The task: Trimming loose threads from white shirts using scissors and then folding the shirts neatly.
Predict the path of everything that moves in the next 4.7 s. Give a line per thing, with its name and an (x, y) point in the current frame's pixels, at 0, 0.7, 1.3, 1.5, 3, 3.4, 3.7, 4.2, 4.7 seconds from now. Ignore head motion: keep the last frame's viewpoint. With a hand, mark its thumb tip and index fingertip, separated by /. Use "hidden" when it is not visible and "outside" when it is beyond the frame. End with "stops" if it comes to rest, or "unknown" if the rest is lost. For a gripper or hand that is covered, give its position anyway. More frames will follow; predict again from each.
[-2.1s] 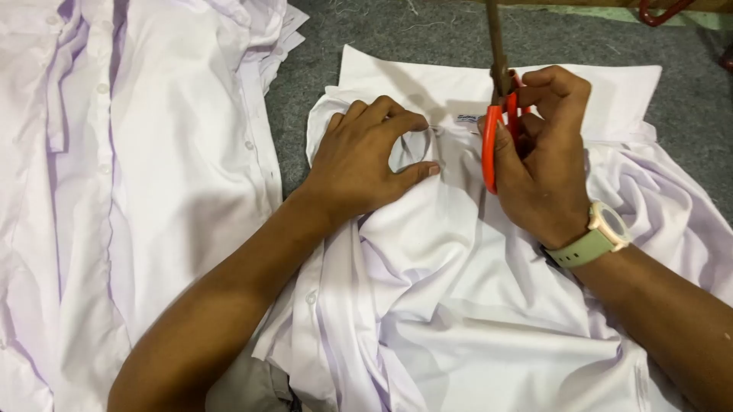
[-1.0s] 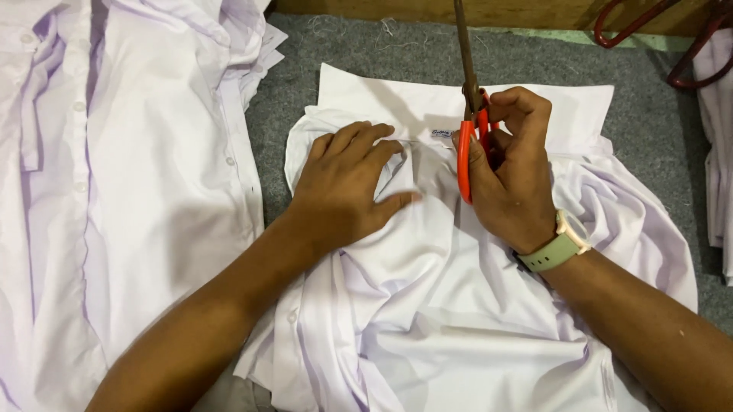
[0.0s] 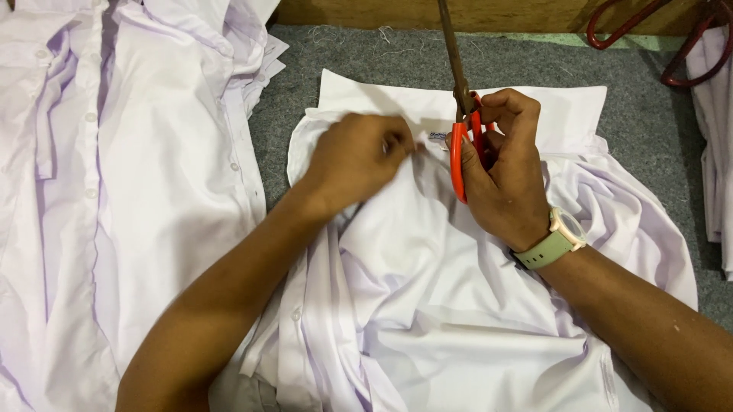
orange-red handled scissors: (466, 113) (465, 113) (467, 115) (471, 113) (638, 199) (605, 229) outside (648, 245) (652, 270)
white collared shirt with blue label: (447, 272) (445, 274) (444, 281) (440, 278) (452, 315) (432, 293) (437, 270) (437, 229) (458, 192)
left hand: (409, 146)/(414, 150) (319, 91)/(340, 30) (356, 107)/(341, 73) (413, 163)/(415, 123) (463, 237)/(472, 226) (526, 229)/(532, 168) (565, 198)/(565, 154) (556, 185)/(560, 177) (569, 164)/(560, 168)
right hand: (463, 137)/(486, 106) (460, 137)/(484, 106) (466, 136)/(491, 105) (470, 133)/(491, 101) (607, 233)/(656, 185) (597, 293)/(625, 224) (702, 210)/outside (650, 279)/(664, 222) (652, 301)/(675, 245)

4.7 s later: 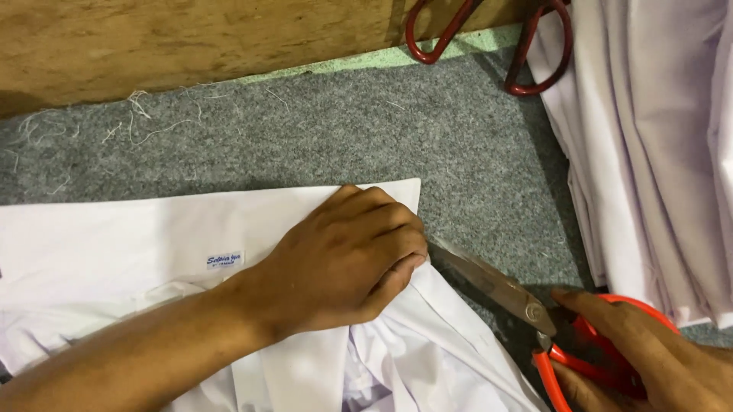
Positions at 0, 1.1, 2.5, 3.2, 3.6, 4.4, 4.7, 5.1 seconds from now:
orange-red handled scissors: (547, 326) (546, 342) (548, 333) (546, 330) (540, 330) (528, 328) stops
white collared shirt with blue label: (281, 355) (281, 371) (283, 376) (287, 370) (288, 366) (287, 368) (284, 378) (285, 375)
left hand: (418, 257)/(413, 257) (409, 256)/(402, 264) (418, 260)/(410, 256) (412, 252)/(408, 255) (421, 258)/(409, 257) (417, 249)/(403, 265) (406, 247)/(409, 261) (405, 254)/(400, 264)
right hand: (555, 365)/(563, 292) (565, 365)/(555, 315) (565, 365)/(562, 304) (566, 346)/(564, 303) (574, 348)/(561, 306) (555, 342)/(555, 302) (553, 342)/(549, 302) (548, 349)/(550, 297)

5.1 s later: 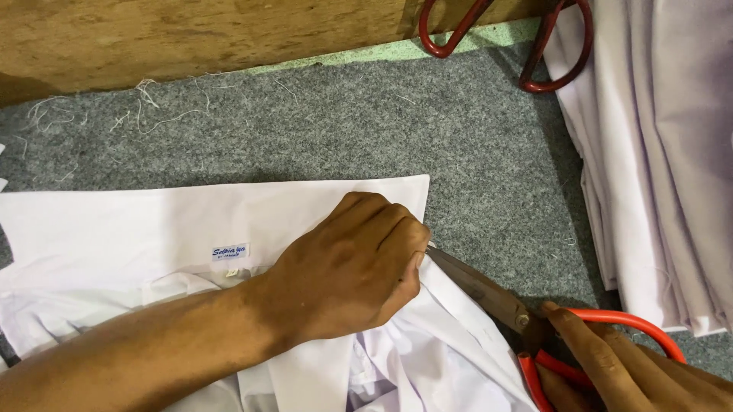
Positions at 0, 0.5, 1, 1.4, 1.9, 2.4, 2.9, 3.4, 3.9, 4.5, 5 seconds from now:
orange-red handled scissors: (530, 327) (552, 331) (542, 335) (531, 329) (522, 327) (535, 335) (523, 335) (517, 334) (574, 282) (499, 347) (558, 192)
white collared shirt with blue label: (289, 366) (293, 358) (293, 352) (291, 353) (291, 349) (292, 343) (291, 345) (288, 344) (300, 386) (316, 385) outside
left hand: (411, 249)/(406, 258) (426, 257)/(424, 257) (420, 249)/(414, 258) (423, 252)/(408, 262) (422, 247)/(411, 259) (411, 243)/(407, 254) (400, 244)/(411, 251) (402, 237)/(413, 255) (383, 187)/(386, 194) (305, 214)/(262, 191) (396, 227)/(420, 188)
right hand: (553, 348)/(557, 296) (569, 340)/(578, 305) (560, 356)/(562, 308) (560, 347)/(555, 300) (543, 344)/(554, 304) (556, 366)/(548, 305) (544, 359)/(537, 302) (542, 351)/(540, 295) (566, 329)/(571, 256) outside/(507, 321) (540, 276)/(572, 192)

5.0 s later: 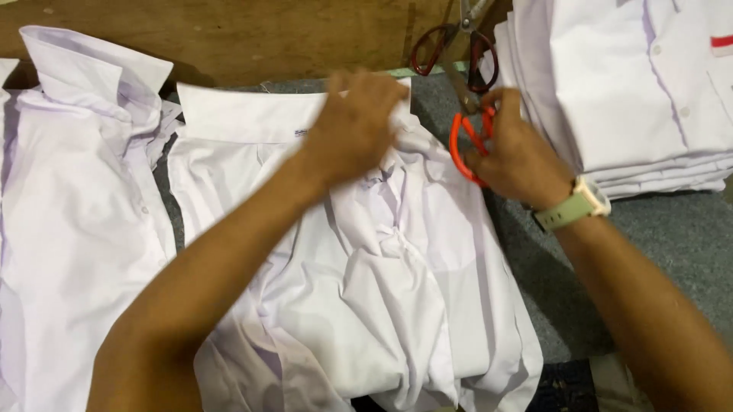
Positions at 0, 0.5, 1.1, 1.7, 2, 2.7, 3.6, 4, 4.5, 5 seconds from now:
orange-red handled scissors: (471, 108) (455, 140) (470, 148) (481, 179) (511, 241) (490, 245) (491, 239) (483, 233) stops
left hand: (394, 128)/(404, 98) (403, 212)/(416, 162) (408, 181)/(424, 156) (411, 158)/(416, 163) (426, 178)/(430, 176) (427, 179)/(434, 181) (433, 169)/(427, 176) (433, 170)/(427, 177) (427, 169)/(427, 178) (423, 169)/(427, 178)
right hand: (470, 158)/(480, 110) (437, 179)/(464, 140) (454, 185)/(481, 159) (480, 234)/(493, 187) (510, 303)/(527, 240) (493, 279)/(495, 236) (495, 271)/(496, 230) (482, 264)/(487, 224) stops

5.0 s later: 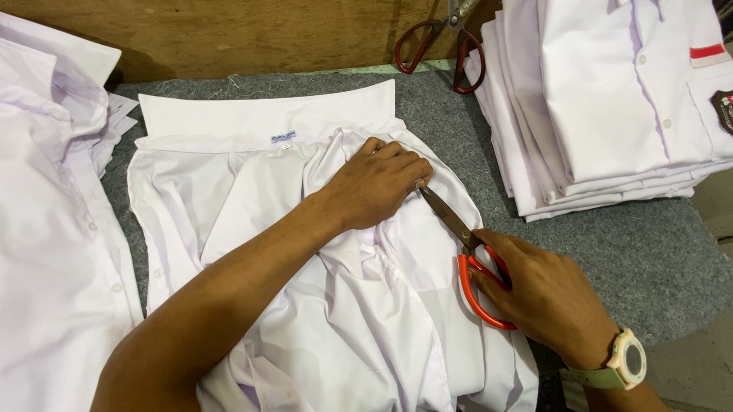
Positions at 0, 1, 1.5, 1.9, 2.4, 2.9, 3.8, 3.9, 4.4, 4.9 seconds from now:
orange-red handled scissors: (471, 243) (469, 243) (459, 231) (454, 225) (450, 224) (447, 219) (447, 217) (448, 217) (448, 222) (459, 228)
left hand: (411, 178)/(415, 187) (401, 178)/(402, 180) (402, 162)/(400, 172) (406, 159)/(404, 168) (408, 152)/(409, 156) (413, 156)/(411, 157) (414, 149)/(415, 146) (413, 153)/(413, 130) (404, 175)/(409, 169) (403, 156)/(406, 159)
right hand: (472, 273)/(476, 234) (476, 275)/(473, 234) (467, 262)/(463, 219) (461, 257)/(461, 216) (447, 251)/(457, 212) (442, 242)/(451, 207) (443, 241)/(453, 207) (445, 243)/(454, 208) (444, 249)/(453, 209) (454, 252)/(461, 215)

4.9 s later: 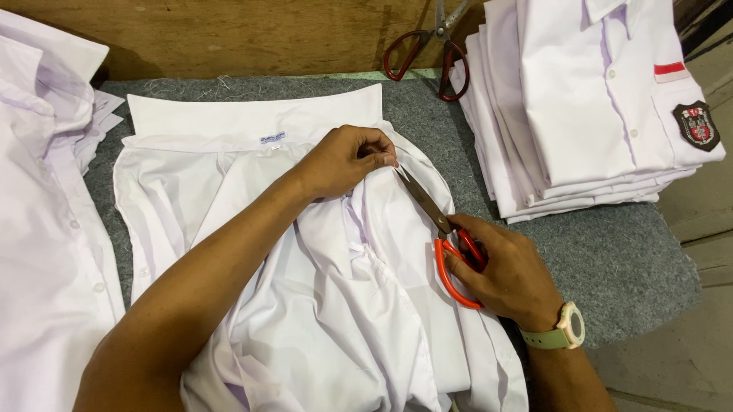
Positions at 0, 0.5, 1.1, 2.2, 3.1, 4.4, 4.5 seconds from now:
orange-red handled scissors: (446, 229) (440, 224) (435, 218) (477, 197) (455, 86) (438, 177) (441, 182)
white collared shirt with blue label: (315, 260) (314, 259) (314, 258) (319, 261) (317, 240) (315, 232) (315, 230)
left hand: (392, 159)/(395, 162) (399, 162)/(396, 166) (401, 162)/(395, 168) (198, 78)/(188, 32) (265, 77)/(280, 44) (350, 169)/(350, 174) (347, 167)/(350, 173)
right hand: (441, 252)/(448, 216) (440, 248)/(444, 214) (435, 243)/(439, 209) (451, 231)/(484, 187) (463, 135)/(462, 87) (441, 205)/(439, 169) (450, 207)/(439, 182)

